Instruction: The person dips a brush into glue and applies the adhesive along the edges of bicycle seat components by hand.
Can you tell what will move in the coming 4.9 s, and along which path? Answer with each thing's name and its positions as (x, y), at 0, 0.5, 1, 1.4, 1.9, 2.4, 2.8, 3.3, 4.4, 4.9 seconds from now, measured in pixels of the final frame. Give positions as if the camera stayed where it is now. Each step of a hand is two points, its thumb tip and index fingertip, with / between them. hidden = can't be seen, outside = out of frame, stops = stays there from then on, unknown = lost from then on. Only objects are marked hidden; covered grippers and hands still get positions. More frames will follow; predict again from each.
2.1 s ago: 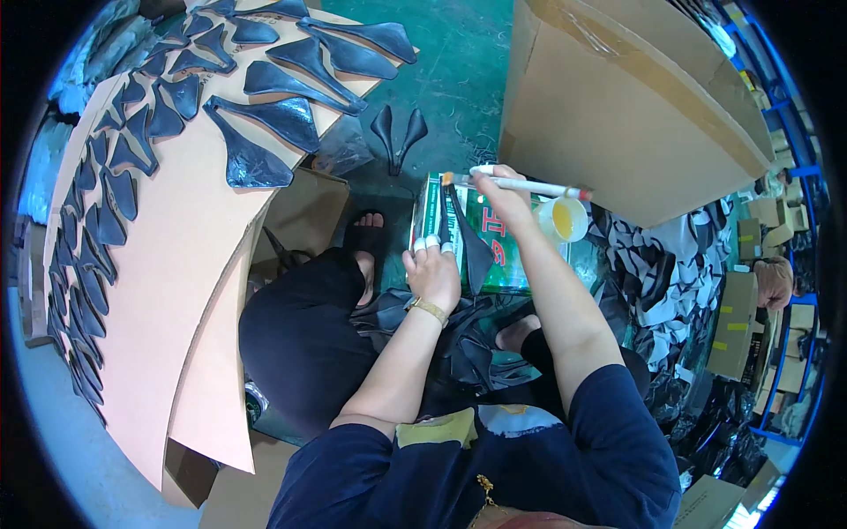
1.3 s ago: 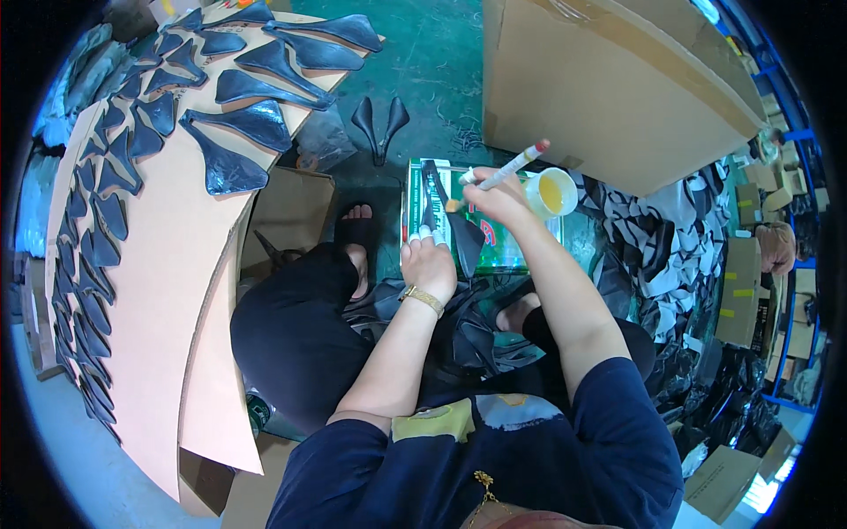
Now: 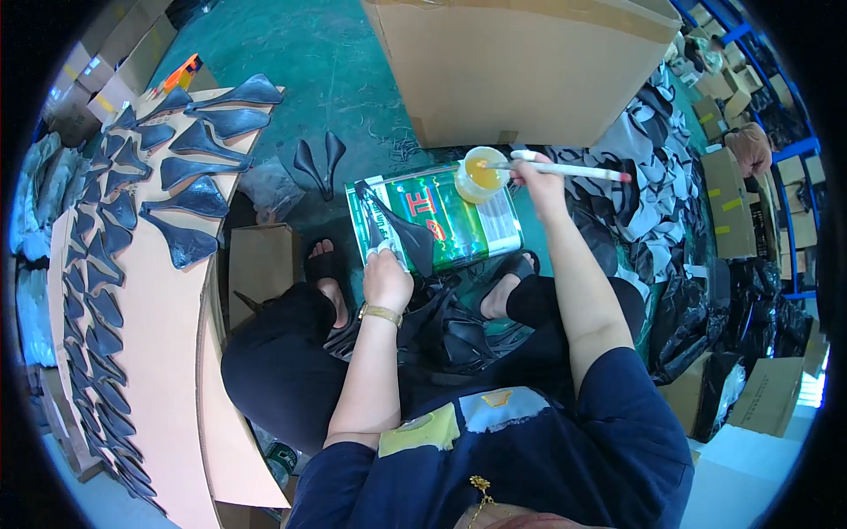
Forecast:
long white-handled glue brush: (556, 169) (569, 191) (445, 221) (406, 187) (452, 258) (429, 241) (439, 275) (459, 273) (436, 254) (439, 266)
black V-shaped saddle pad: (396, 230) (395, 232) (375, 239) (375, 239) (375, 239) (375, 239) (381, 238) stops
left hand: (397, 266)/(388, 249) (400, 269)/(392, 255) (329, 249)/(317, 238) (333, 248)/(320, 236) (333, 250)/(322, 236) (343, 262)/(341, 238) (365, 265)/(370, 255) (368, 264)/(375, 256) (349, 260)/(351, 241) (357, 263)/(361, 249)
right hand: (514, 165)/(513, 162) (547, 170)/(540, 168) (407, 241)/(403, 236) (375, 195)/(375, 190) (422, 275)/(420, 270) (390, 248)/(389, 240) (402, 288)/(402, 281) (424, 281)/(419, 276) (394, 261)/(395, 254) (404, 269)/(401, 263)

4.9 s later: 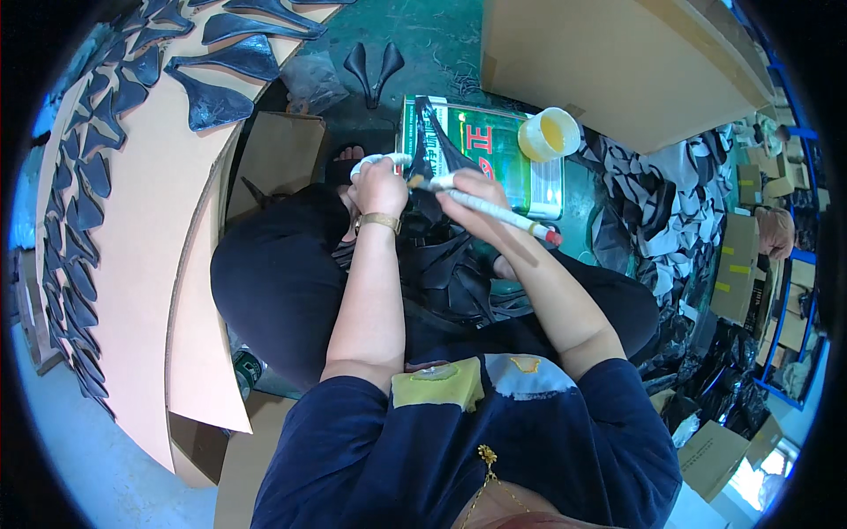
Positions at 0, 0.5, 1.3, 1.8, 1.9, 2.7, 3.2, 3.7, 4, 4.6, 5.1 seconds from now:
long white-handled glue brush: (484, 206) (513, 196) (504, 171) (530, 219) (538, 217) (594, 213) (647, 222) (685, 234) (686, 237) (685, 247) (666, 238)
black V-shaped saddle pad: (435, 153) (437, 157) (437, 156) (442, 157) (439, 159) (445, 159) (446, 162) (431, 165) (429, 165) (538, 119) (475, 47)
left hand: (390, 177)/(398, 164) (407, 185)/(415, 177) (408, 186)/(416, 176) (408, 187)/(418, 174) (407, 188)/(417, 175) (418, 186)/(427, 175) (410, 179)/(412, 164) (401, 119)/(408, 98) (400, 115)/(402, 98) (401, 112)/(437, 92) (306, 125)/(295, 113)
right hand: (447, 197)/(445, 189) (477, 189)/(476, 181) (470, 162)/(471, 154) (502, 202)/(501, 192) (506, 205)/(506, 198) (548, 207)/(548, 201) (610, 194)/(613, 179) (661, 201)/(662, 185) (661, 201)/(663, 185) (661, 202)/(666, 190) (643, 202)/(649, 191)

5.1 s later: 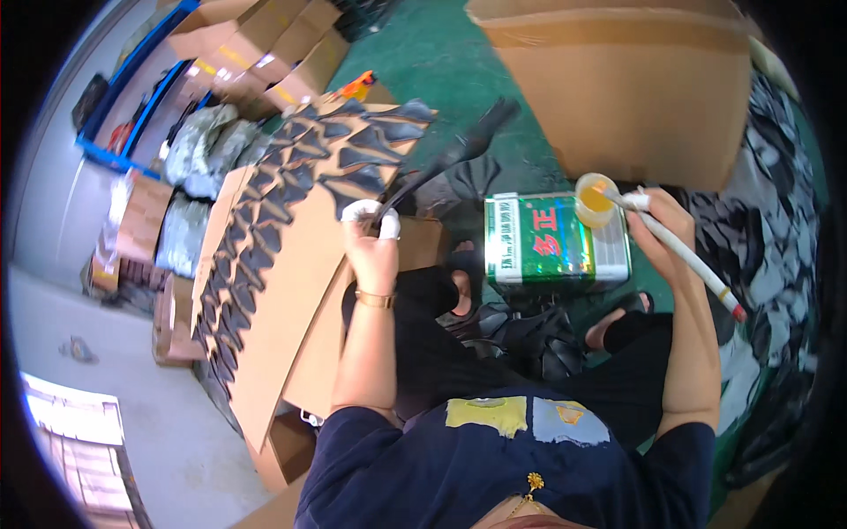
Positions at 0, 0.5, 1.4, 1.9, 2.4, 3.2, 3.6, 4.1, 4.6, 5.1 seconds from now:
long white-handled glue brush: (672, 243) (673, 230) (674, 229) (673, 234) (665, 240) (651, 234) (661, 237) (602, 281) (560, 294) (563, 297)
black V-shaped saddle pad: (450, 156) (317, 221) (329, 220) (347, 148) stops
large flat cardboard sheet: (298, 238) (298, 238) (298, 238) (298, 238) (286, 273) (306, 229) stops
left hand: (388, 214)/(379, 207) (336, 236)/(340, 240) (349, 232)/(352, 238) (348, 249)/(355, 245) (319, 294)/(300, 297) (362, 202)/(341, 202) (474, 226)/(484, 213) (563, 299)/(564, 292) (591, 275)/(594, 271) (599, 263)/(603, 258)
right hand: (636, 217)/(634, 204) (639, 212)/(636, 200) (639, 211)/(637, 201) (638, 214)/(635, 202) (631, 222)/(629, 210) (613, 220)/(610, 207) (623, 212)/(620, 194) (571, 245)/(564, 222) (540, 269)/(541, 259) (551, 285)/(538, 259)

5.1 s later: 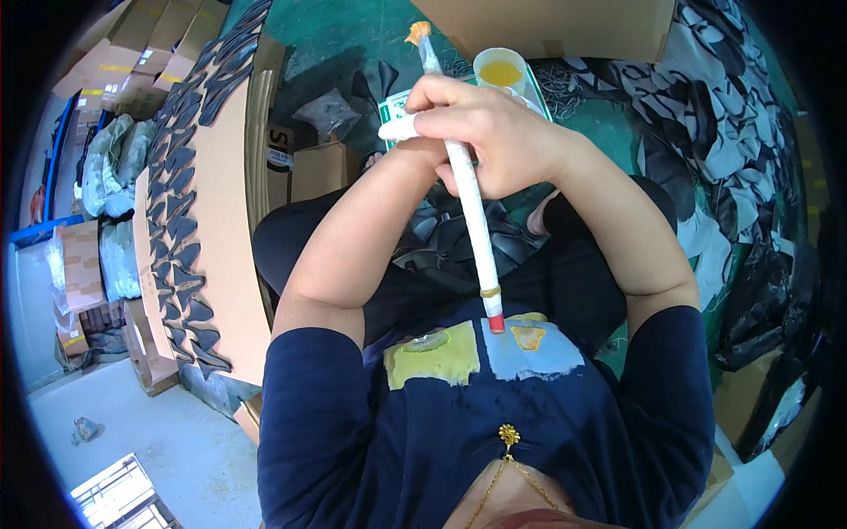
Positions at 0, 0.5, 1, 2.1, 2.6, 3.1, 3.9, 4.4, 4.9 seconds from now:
long white-handled glue brush: (463, 175) (468, 178) (714, 63) (716, 29) (721, 59) (732, 74) (674, 100) (600, 99) (593, 108)
black V-shaped saddle pad: hidden hidden hidden (422, 299) (422, 299) (432, 290) (363, 286) (250, 217) (507, 29)
left hand: (511, 128)/(516, 122) (522, 132)/(527, 121) (245, 214)/(254, 187) (397, 311)/(397, 316) (375, 322)/(367, 326) (446, 316)/(438, 318) (382, 314)/(379, 312) (301, 286)/(284, 259) (400, 52)/(460, 57)
right hand: (446, 164)/(417, 138) (456, 182)/(428, 151) (680, 26)/(662, 20) (691, 2)/(671, 7) (701, 29)/(679, 32) (720, 50)/(699, 46) (660, 61)/(638, 56) (543, 56)/(527, 52) (544, 78)/(531, 76)

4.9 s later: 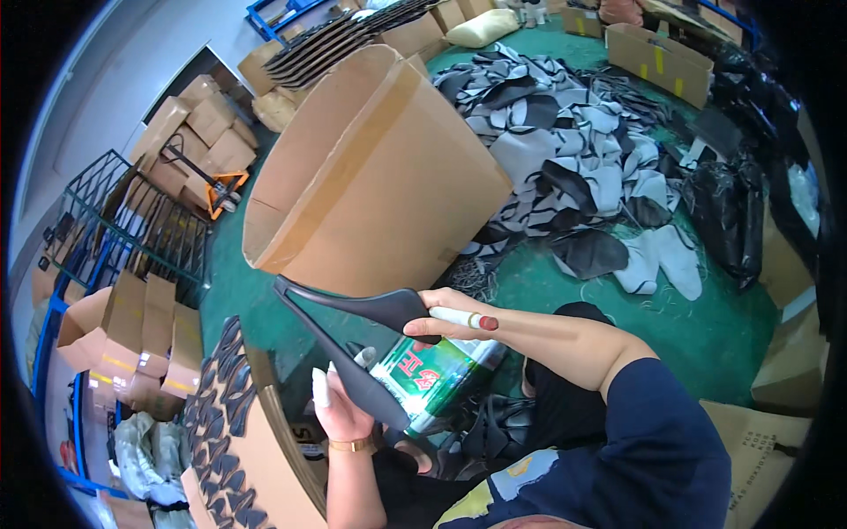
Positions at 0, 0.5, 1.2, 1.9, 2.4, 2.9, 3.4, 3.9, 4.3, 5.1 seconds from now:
long white-handled glue brush: (453, 316) (448, 265) (411, 360) (443, 298) (439, 310) (451, 250) (454, 249) (446, 239) (442, 256) (445, 226)
black V-shaped saddle pad: (352, 331) (340, 334) (336, 366) (374, 352) (374, 351) (374, 357) (379, 352) (381, 337) (376, 340) (370, 322)
left hand: (314, 378)/(349, 359) (314, 355)/(347, 324) (334, 340)/(356, 336) (405, 360)/(382, 344) (406, 358)/(389, 342) (398, 366)/(382, 358) (402, 360)/(383, 351) (404, 342)/(390, 341) (392, 344)/(381, 325) (391, 334)/(380, 324)
right hand: (404, 333)/(402, 331) (405, 281)/(403, 272) (404, 375)/(383, 357) (401, 296)/(396, 282) (395, 317)/(396, 311) (421, 282)/(423, 278) (425, 280)/(424, 273) (414, 268)/(406, 261) (406, 286)/(397, 279) (413, 246)/(405, 240)

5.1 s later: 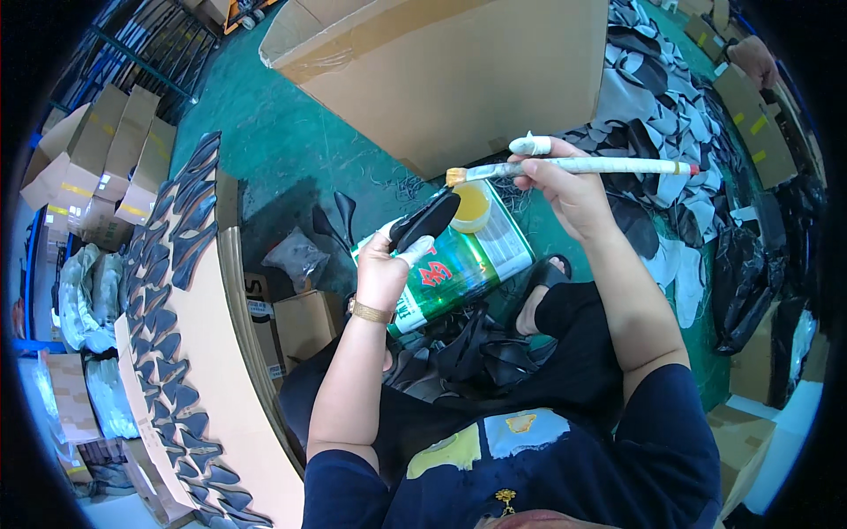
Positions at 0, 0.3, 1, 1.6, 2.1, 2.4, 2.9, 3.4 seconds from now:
long white-handled glue brush: (574, 167) (582, 175) (559, 235) (567, 176) (565, 163) (552, 173) (515, 243) (521, 251)
black V-shaped saddle pad: (421, 225) (412, 219) (407, 217) (399, 213) (407, 250) (404, 247) (390, 241) (387, 240)
left hand: (429, 242)/(418, 223) (417, 235)/(407, 213) (402, 237)/(397, 207) (408, 229)/(396, 205) (382, 218)/(410, 228) (378, 212)/(407, 214) (355, 198)/(391, 208) (355, 197)/(383, 203)
right hand: (525, 165)/(515, 150) (521, 173)/(512, 156) (489, 225)/(482, 209) (507, 186)/(496, 173) (528, 156)/(517, 136) (507, 179)/(495, 160) (458, 275)/(450, 262) (455, 257)/(443, 247)

